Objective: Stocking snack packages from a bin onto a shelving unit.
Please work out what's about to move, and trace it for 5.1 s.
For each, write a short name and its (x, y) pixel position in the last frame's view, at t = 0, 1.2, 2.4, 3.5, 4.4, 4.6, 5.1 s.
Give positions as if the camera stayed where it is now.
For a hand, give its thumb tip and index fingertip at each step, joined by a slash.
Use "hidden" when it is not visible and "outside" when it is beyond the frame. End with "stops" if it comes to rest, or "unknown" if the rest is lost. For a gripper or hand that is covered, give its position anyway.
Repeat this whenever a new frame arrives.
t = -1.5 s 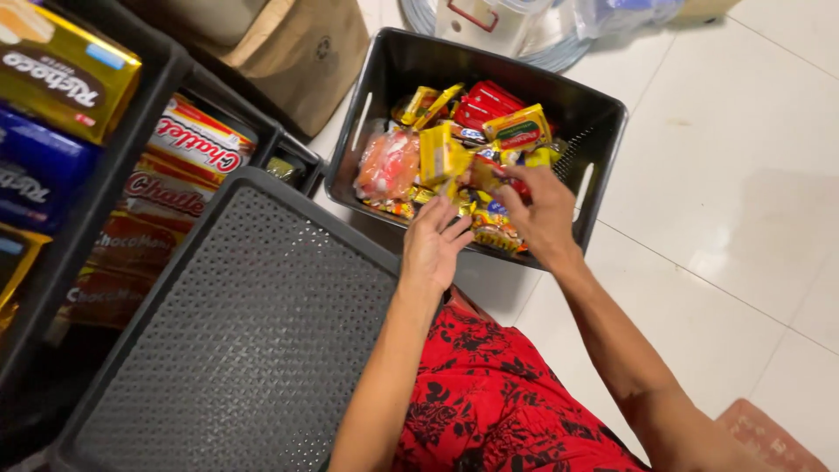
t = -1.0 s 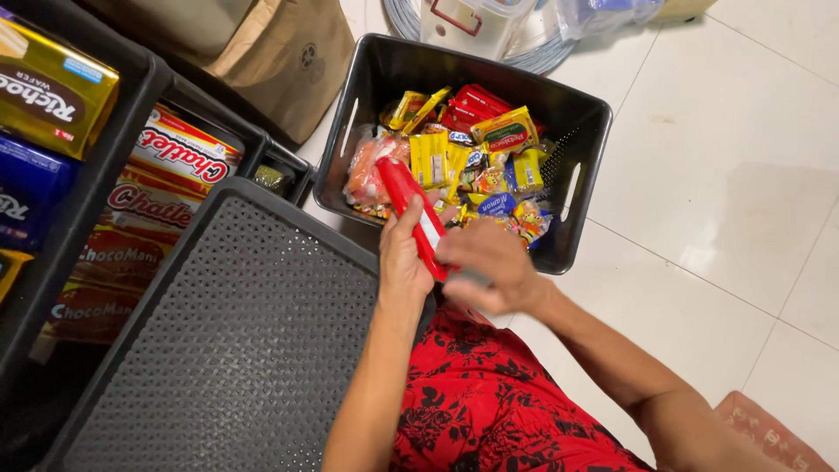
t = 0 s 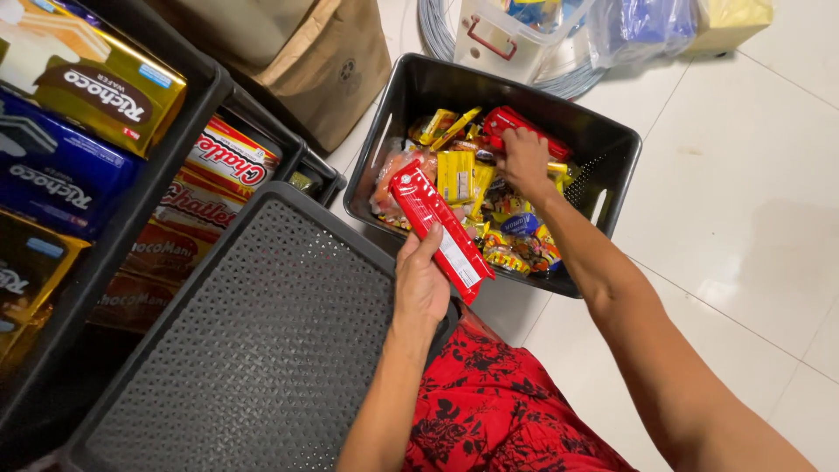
red Fita cracker pack: (439, 229) (435, 236) (365, 255) outside outside outside outside
red Fita cracker pack: (498, 132) (469, 161) (426, 214) outside outside outside outside
left hand: (435, 225)/(443, 206) (432, 231)/(421, 206) (353, 248)/(351, 230) outside outside outside outside
right hand: (499, 156)/(505, 140) (462, 178)/(472, 148) (428, 205)/(417, 180) (2, 317)/outside outside outside outside

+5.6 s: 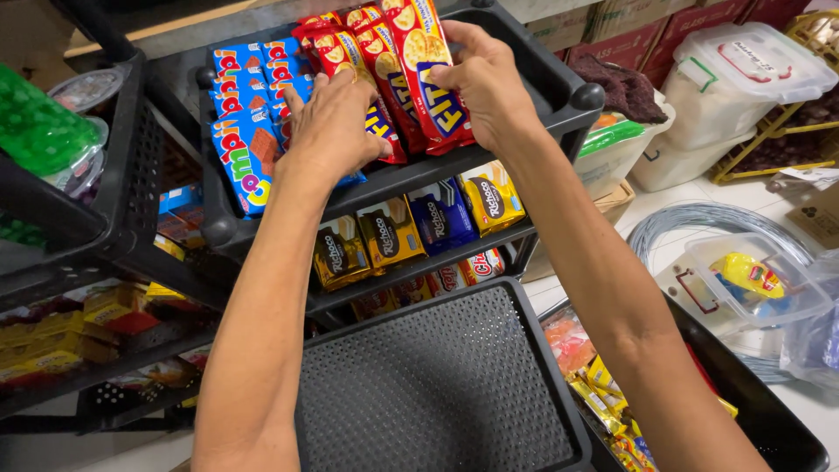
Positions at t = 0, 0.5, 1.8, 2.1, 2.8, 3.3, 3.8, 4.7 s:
red Fita cracker pack: (427, 72) (419, 81) (409, 92) (415, 99) (403, 94) stops
left hand: (390, 155)/(374, 100) (391, 153)/(377, 98) (415, 154)/(410, 90) (426, 158)/(406, 90) (430, 162)/(412, 88) (423, 159)/(411, 94) (521, 286)/(528, 248) (643, 431)/(653, 407)
right hand: (433, 71)/(431, 24) (425, 80)/(425, 46) (426, 104)/(430, 67) (427, 115)/(439, 111) (507, 157)/(511, 141) (483, 210)/(484, 200) (516, 300)/(509, 277) (641, 386)/(643, 381)

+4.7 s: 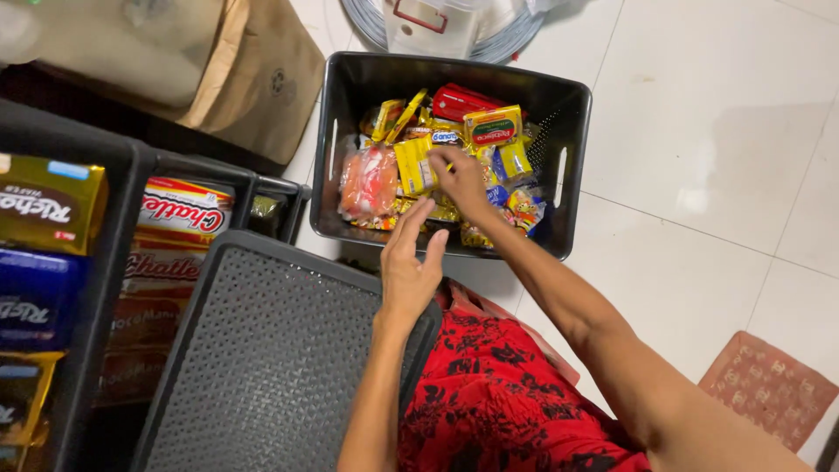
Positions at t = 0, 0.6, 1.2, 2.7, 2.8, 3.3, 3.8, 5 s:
red Fita cracker pack: (461, 105) (449, 101) (434, 125) (359, 214) (354, 215) (332, 265) (187, 348) outside
red Fita cracker pack: hidden hidden (479, 96) (424, 95) (406, 122) (330, 258) (198, 313) outside
left hand: (441, 232)/(430, 203) (453, 207)/(434, 185) (447, 210)/(425, 180) (373, 209)/(356, 183) (368, 211)/(352, 184) (328, 254)/(313, 220) (194, 337)/(160, 305) outside
right hand: (430, 161)/(429, 154) (459, 119)/(461, 92) (449, 142)/(456, 131) (423, 105)/(427, 88) (403, 127)/(401, 100) (329, 247)/(311, 231) (224, 311)/(170, 276) unknown

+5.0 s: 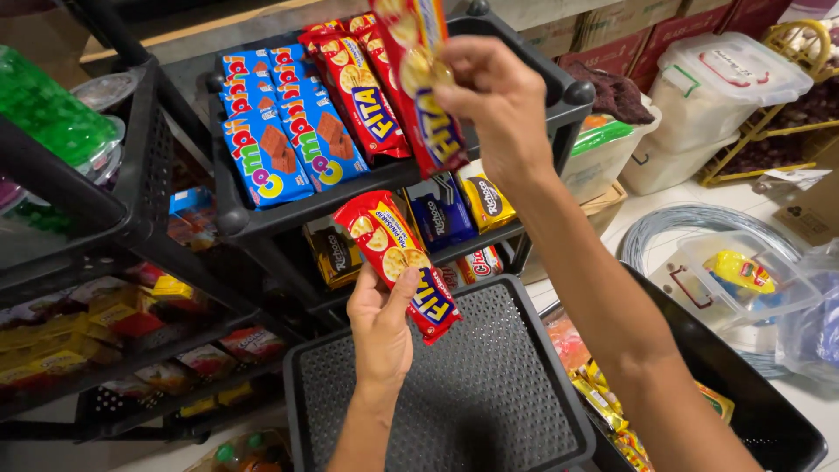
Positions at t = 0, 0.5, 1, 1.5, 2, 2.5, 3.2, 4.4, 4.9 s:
red Fita cracker pack: (397, 265) (398, 266) (400, 263) (365, 222) (441, 72) (419, 75) (410, 80) (397, 86) (394, 77)
red Fita cracker pack: (422, 81) (366, 86) (364, 99) stops
left hand: (410, 271)/(401, 247) (409, 270)/(401, 247) (409, 268)/(403, 244) (364, 231)/(363, 198) (354, 151)/(341, 120) (386, 151)/(362, 112) (385, 150)/(364, 110) (393, 153)/(393, 117) (398, 144)/(396, 125)
right hand: (440, 97)/(444, 56) (384, 84)/(389, 52) (394, 88)/(390, 71) (391, 246)/(378, 197) (448, 48)/(447, 25) (427, 57)/(428, 47) (415, 91)/(416, 62) (418, 90)/(419, 51) (430, 125)/(432, 86)

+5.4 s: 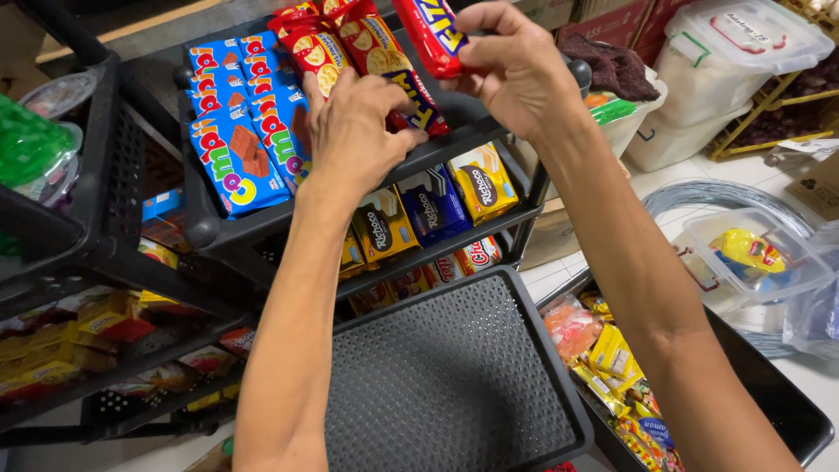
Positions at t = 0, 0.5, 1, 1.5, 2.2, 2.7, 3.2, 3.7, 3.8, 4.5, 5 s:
red Fita cracker pack: (427, 20) (410, 50) (404, 59) (409, 70) (404, 71) (395, 69) (409, 73) (403, 81) (401, 81) (356, 81) (356, 81)
left hand: (421, 136)/(407, 110) (385, 113)/(388, 93) (404, 99)/(379, 40) (406, 115)/(389, 63) (376, 110)/(376, 54) (378, 157)/(353, 84) (386, 162)/(357, 105) (274, 31)/(245, 17) (289, 30)/(261, 34) (268, 230)/(239, 161) (264, 234)/(236, 163)
right hand: (466, 49)/(466, 23) (444, 98)/(426, 61) (442, 107)/(421, 78) (436, 110)/(434, 60) (433, 124)/(421, 59) (402, 123)/(390, 43) (404, 96)/(403, 29) (402, 60)/(415, 19) (388, 61)/(394, 24) (345, 160)/(327, 106) (316, 201)/(299, 158)

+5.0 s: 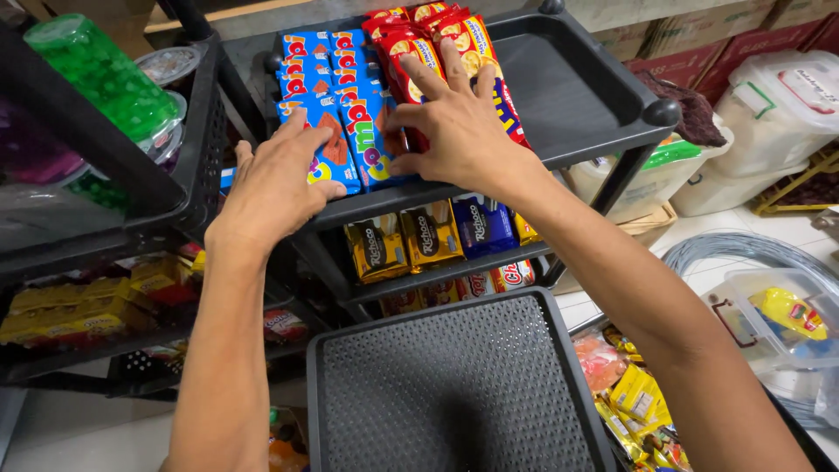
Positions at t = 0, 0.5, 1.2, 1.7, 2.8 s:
left hand: (342, 199)/(328, 128) (334, 187)/(317, 138) (375, 306)/(366, 273) (481, 405)/(485, 386) (460, 319)/(467, 315)
right hand: (396, 176)/(387, 132) (400, 166)/(399, 120) (484, 275)/(490, 263) (519, 392)/(514, 380) (574, 401)/(580, 385)

